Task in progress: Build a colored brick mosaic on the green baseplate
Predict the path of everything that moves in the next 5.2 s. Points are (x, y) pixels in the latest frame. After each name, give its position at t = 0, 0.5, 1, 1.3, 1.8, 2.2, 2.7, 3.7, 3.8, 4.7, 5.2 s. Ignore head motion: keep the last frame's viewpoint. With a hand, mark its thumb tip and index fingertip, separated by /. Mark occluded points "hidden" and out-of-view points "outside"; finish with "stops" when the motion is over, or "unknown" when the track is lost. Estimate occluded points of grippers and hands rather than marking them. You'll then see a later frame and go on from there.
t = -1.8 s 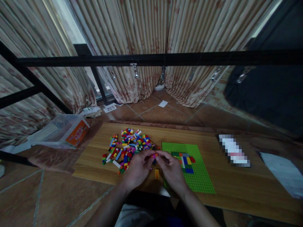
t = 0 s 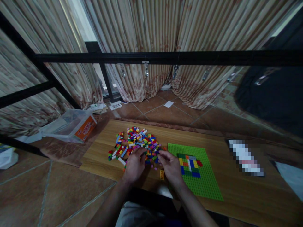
yellow rectangular brick: (162, 175) (162, 174) (153, 166) stops
pile of loose multicolored bricks: (137, 146) (137, 146) (137, 146) (137, 146) (140, 149) (140, 149) (139, 150) (141, 150) (140, 149) (142, 150) (143, 152)
left hand: (143, 156)/(148, 151) (140, 169)/(142, 165) (132, 171)/(133, 168) (136, 168)/(137, 165) (118, 154)/(111, 148) (129, 154)/(123, 146) (120, 146)/(117, 140) (122, 135)/(124, 131) (122, 130)/(126, 128) (137, 132)/(140, 133) (147, 131)/(148, 132)
right hand: (158, 155)/(157, 152) (165, 176)/(161, 175) (155, 174)/(151, 173) (160, 174)/(155, 173) (157, 176)/(152, 178) (155, 179)/(150, 181) (156, 180)/(151, 181) (156, 180)/(152, 179) unknown

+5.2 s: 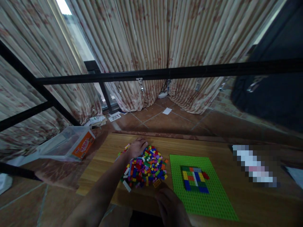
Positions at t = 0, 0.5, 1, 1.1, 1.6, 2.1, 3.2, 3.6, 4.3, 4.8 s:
yellow rectangular brick: (157, 183) (157, 183) (157, 183) (157, 183) (157, 183) (157, 183) (157, 183) (157, 183) (160, 182) (163, 181)
rounded red brick: (205, 176) (205, 176) (205, 176) (205, 176) (205, 176) (205, 176) (176, 186) (164, 190) hidden hidden
red brick: hidden hidden hidden hidden hidden (140, 161) (160, 200) (148, 202) (150, 190) (149, 188)
left hand: (148, 143)/(149, 143) (153, 147)/(155, 146) (153, 152)/(156, 154) (152, 152)/(155, 154) (153, 151)/(155, 153) (146, 161)/(147, 160) (159, 204)/(165, 201) (146, 206)/(151, 203) (146, 195)/(149, 189) (148, 188)/(150, 183)
right hand: (160, 201)/(154, 200) (161, 200)/(155, 203) (160, 200)/(154, 202) (160, 200)/(154, 202) (161, 199)/(155, 203) (160, 200)/(155, 202) (205, 177)/(203, 174) (164, 190)/(159, 188) (158, 185)/(153, 182) (164, 185)/(160, 180)

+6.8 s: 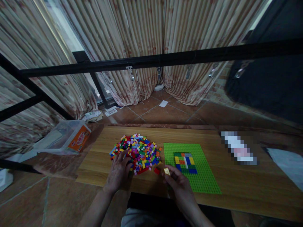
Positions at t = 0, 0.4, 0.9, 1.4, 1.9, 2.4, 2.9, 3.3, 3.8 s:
yellow rectangular brick: (167, 171) (167, 172) (161, 177) (153, 180) (155, 176) stops
left hand: (130, 164)/(132, 161) (130, 162)/(131, 159) (131, 165)/(131, 160) (132, 164)/(131, 160) (130, 160)/(129, 161) (149, 177)/(153, 177) (150, 174)/(155, 173) stops
right hand: (165, 174)/(164, 168) (165, 174)/(164, 168) (161, 181)/(158, 172) (154, 181)/(148, 179) (158, 177)/(153, 173) (159, 175)/(155, 174) (157, 164)/(153, 164) (155, 164)/(153, 160) (160, 168)/(155, 160)

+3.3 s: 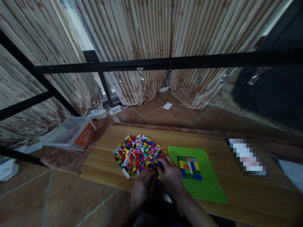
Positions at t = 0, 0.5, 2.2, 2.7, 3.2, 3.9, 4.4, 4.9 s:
blue brick: (160, 165) (162, 167) (165, 175) (165, 175) (165, 175) (165, 175) (165, 175) hidden
small purple brick: hidden hidden (155, 148) (166, 160) (169, 174) (168, 176) (168, 176) hidden
left hand: (154, 177)/(158, 175) (153, 177)/(158, 174) (157, 183)/(159, 174) unknown
right hand: (159, 166)/(157, 162) (165, 170)/(160, 162) (157, 149)/(155, 149) (165, 161)/(162, 161) (171, 175)/(164, 175) (171, 185)/(163, 170) (169, 185)/(162, 168) (167, 158)/(159, 155)

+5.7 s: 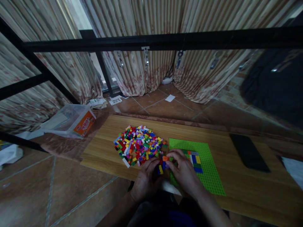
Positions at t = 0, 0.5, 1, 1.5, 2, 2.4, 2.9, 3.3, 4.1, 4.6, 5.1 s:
orange brick: (166, 158) (159, 167) hidden hidden hidden (148, 168) (148, 168) (145, 168) hidden hidden hidden
left hand: (159, 177)/(161, 162) (158, 175)/(159, 161) (152, 179)/(157, 164) (141, 176)/(145, 166) (140, 162)/(144, 155) (141, 148)/(144, 141) (144, 147)/(147, 144) (139, 149)/(142, 146) (145, 134)/(149, 134) (151, 128)/(155, 129) (151, 128)/(157, 126)
right hand: (169, 160)/(166, 158) (162, 169)/(158, 162) (156, 171)/(161, 159) (151, 166)/(156, 159) (150, 168)/(152, 159) (150, 169)/(152, 162) (148, 168)/(149, 167) (145, 169)/(147, 170) (159, 127)/(161, 132) (157, 127)/(157, 130) (163, 119)/(158, 120)

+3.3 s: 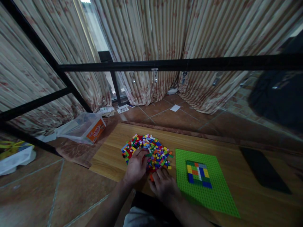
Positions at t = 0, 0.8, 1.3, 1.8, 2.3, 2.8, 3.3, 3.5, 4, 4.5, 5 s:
left hand: (146, 157)/(149, 155) (152, 143)/(156, 143) (158, 137)/(161, 138) (157, 137)/(164, 135) (163, 140)/(166, 134) (160, 134)/(165, 135) (144, 131)/(148, 127) (126, 133)/(126, 130) (124, 151)/(123, 146) (128, 150)/(127, 146) (131, 149)/(130, 145)
right hand: (151, 179)/(153, 180) (166, 136)/(168, 141) (163, 136)/(163, 139) (169, 128)/(164, 129) (169, 132)/(167, 130) (170, 131)/(168, 130) (178, 132)/(176, 131) (195, 143)/(191, 142) (168, 176)/(163, 173) (156, 172)/(152, 173) (162, 173)/(158, 173)

